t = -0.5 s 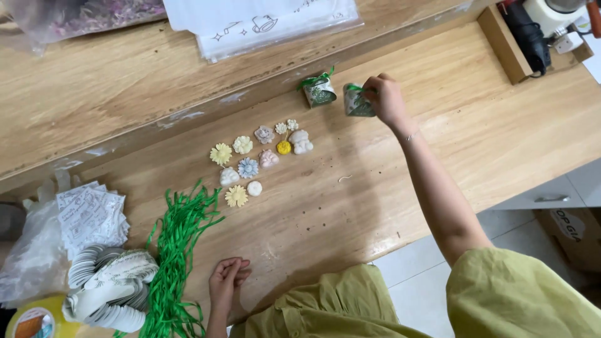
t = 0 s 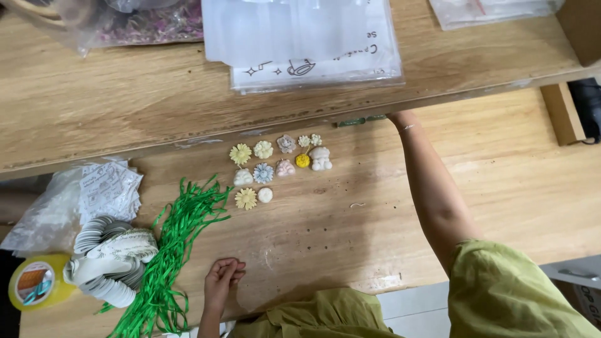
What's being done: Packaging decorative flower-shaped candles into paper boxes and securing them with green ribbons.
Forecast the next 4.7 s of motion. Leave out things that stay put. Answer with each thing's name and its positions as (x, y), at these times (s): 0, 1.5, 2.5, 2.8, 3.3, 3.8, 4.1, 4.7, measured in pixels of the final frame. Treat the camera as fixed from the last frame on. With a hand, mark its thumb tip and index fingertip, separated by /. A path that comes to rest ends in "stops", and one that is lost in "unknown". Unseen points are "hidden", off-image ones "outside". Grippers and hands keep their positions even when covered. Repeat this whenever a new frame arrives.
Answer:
green gift box with ribbon: (375, 118) (346, 122) stops
foldable white and green paper box blank: hidden hidden outside (66, 296) (232, 269) (226, 267) (210, 271) (229, 270)
left hand: (233, 262)/(236, 261) (87, 286)/(89, 282) outside outside/(79, 330) (240, 296)/(242, 272) (228, 270)/(230, 254) (111, 214)/(94, 195) (129, 197)/(129, 175)
right hand: (372, 85)/(375, 71) (143, 303)/(136, 300) (51, 319)/(31, 287) (139, 300)/(118, 292) (253, 276)/(245, 264) (274, 268)/(257, 251) (239, 257)/(224, 253) (202, 270)/(191, 269)

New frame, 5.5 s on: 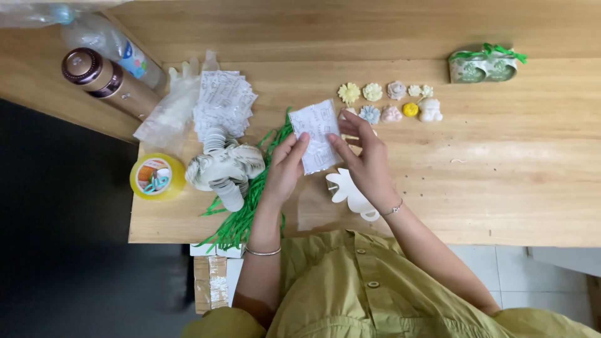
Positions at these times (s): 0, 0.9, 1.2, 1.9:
printed white paper sheet: (316, 137) (363, 176) (365, 177) (366, 181)
left hand: (304, 139)/(318, 132) (369, 159)/(365, 157) stops
right hand: (333, 140)/(341, 118) (386, 159)/(390, 150) (363, 190)/(370, 164) (361, 198)/(371, 165)

